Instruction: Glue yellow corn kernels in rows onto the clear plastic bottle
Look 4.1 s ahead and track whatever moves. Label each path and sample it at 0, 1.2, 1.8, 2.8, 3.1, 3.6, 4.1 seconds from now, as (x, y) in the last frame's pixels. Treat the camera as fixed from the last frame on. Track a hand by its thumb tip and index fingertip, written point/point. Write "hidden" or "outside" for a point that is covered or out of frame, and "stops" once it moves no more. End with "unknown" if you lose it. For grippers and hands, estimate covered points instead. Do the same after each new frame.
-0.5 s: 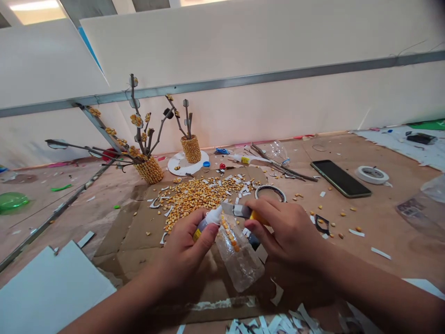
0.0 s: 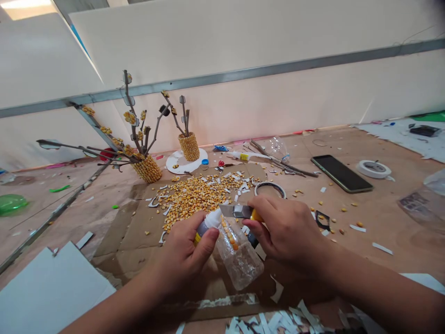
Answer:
white glue bottle with yellow label: (207, 225) (207, 226) (200, 237) (213, 247) (212, 244) (225, 262) (272, 181)
yellow utility knife: (254, 214) (261, 199) (261, 209) (269, 212) stops
left hand: (217, 229)/(213, 240) (212, 229)/(214, 241) (202, 220)/(209, 252) (221, 237)/(222, 259) (217, 232)/(222, 254) (237, 312)/(257, 252) (214, 252)/(215, 217)
right hand: (245, 217)/(252, 217) (253, 203)/(254, 201) (250, 206)/(256, 208) (248, 220)/(251, 227) (252, 206)/(247, 209) (225, 291)/(215, 275) (284, 172)/(261, 190)

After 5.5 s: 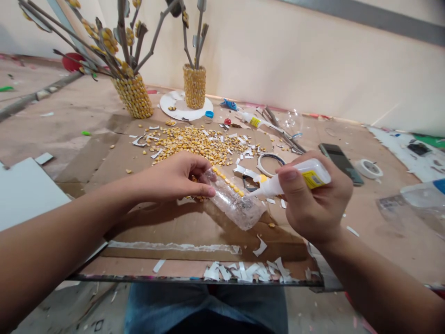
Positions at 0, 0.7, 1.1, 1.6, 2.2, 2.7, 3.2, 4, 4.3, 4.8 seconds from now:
white glue bottle with yellow label: (298, 179) (300, 178) (302, 178) (296, 182) (295, 185) (299, 183) (309, 181) (301, 185) (298, 183) (294, 185)
right hand: (279, 168)/(283, 185) (283, 161)/(295, 188) (295, 173)/(283, 181) (280, 179)/(281, 185) (271, 178)/(282, 191) (279, 171)/(285, 185) (302, 201)/(290, 182) (278, 173)/(290, 188) (273, 169)/(294, 189) (269, 168)/(299, 198)

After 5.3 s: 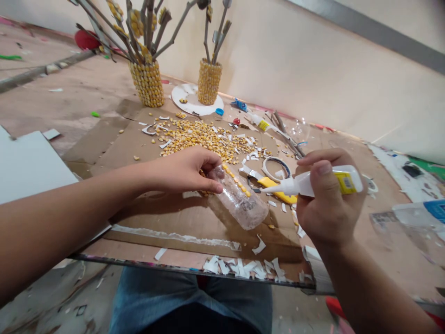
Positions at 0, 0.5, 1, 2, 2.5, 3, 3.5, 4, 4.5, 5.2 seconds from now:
white glue bottle with yellow label: (323, 183) (319, 184) (317, 183) (305, 189) (305, 190) (305, 172) (304, 166) (309, 170) (302, 167) (306, 176)
right hand: (311, 163)/(303, 169) (319, 205)/(301, 189) (327, 182)/(290, 184) (283, 175)/(287, 189) (283, 174)/(289, 188) (302, 147)/(306, 169) (317, 147)/(309, 173) (322, 180)/(292, 164) (318, 174)/(289, 163) (297, 191)/(297, 162)

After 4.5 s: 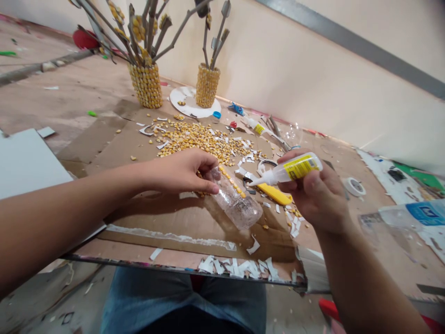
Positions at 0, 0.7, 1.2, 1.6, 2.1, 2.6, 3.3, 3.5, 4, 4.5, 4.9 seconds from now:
white glue bottle with yellow label: (293, 169) (296, 177) (297, 181) (299, 183) (301, 184) (301, 186) (301, 180) (306, 180) (317, 194) (325, 188) (291, 175)
right hand: (307, 175)/(282, 165) (288, 191)/(288, 164) (289, 191)/(286, 176) (287, 188)/(289, 180) (287, 186)/(293, 188) (285, 184)/(295, 193) (289, 176)/(299, 186) (295, 177)/(297, 164) (321, 228)/(309, 182) (348, 218)/(314, 181) (314, 157)/(291, 169)

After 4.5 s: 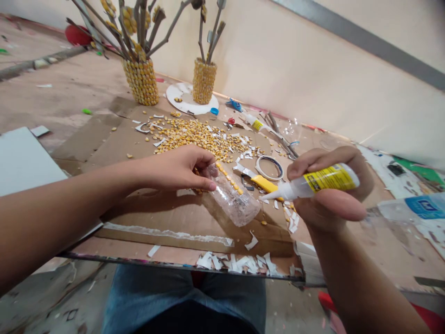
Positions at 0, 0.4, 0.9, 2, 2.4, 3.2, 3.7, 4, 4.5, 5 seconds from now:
white glue bottle with yellow label: (320, 182) (287, 170) (299, 164) (301, 174) (303, 180) (292, 166) (409, 178) (392, 181) (305, 170) (294, 172)
right hand: (342, 211)/(310, 176) (310, 151)/(288, 164) (305, 164)/(287, 164) (315, 186)/(287, 166) (318, 191)/(274, 181) (295, 182)/(286, 155) (363, 191)/(387, 168) (379, 179)/(358, 174) (337, 169)/(294, 165) (293, 181)/(280, 168)

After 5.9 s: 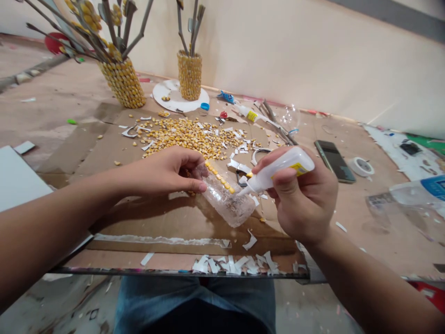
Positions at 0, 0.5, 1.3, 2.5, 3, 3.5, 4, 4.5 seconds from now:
white glue bottle with yellow label: (280, 171) (299, 176) (287, 177) (277, 176) (278, 144) (267, 158) stops
clear plastic bottle with a row of corn kernels: (225, 194) (224, 195) (222, 199) (221, 199) stops
white glue bottle with yellow label: (249, 115) (249, 115) (249, 115) (249, 115) (249, 115) (249, 115) (242, 107) (289, 132)
left hand: (208, 191)/(201, 184) (207, 190)/(200, 185) (205, 189)/(200, 183) (202, 189)/(199, 184) (200, 188)/(198, 183) (199, 191)/(197, 185) (196, 195)/(194, 188) (199, 190)/(197, 186)
right hand: (277, 169)/(264, 168) (285, 189)/(278, 167) (278, 190)/(269, 170) (266, 187)/(268, 175) (269, 151)/(280, 149) (268, 142)/(270, 147) (239, 111)/(244, 107) (286, 140)/(280, 153)

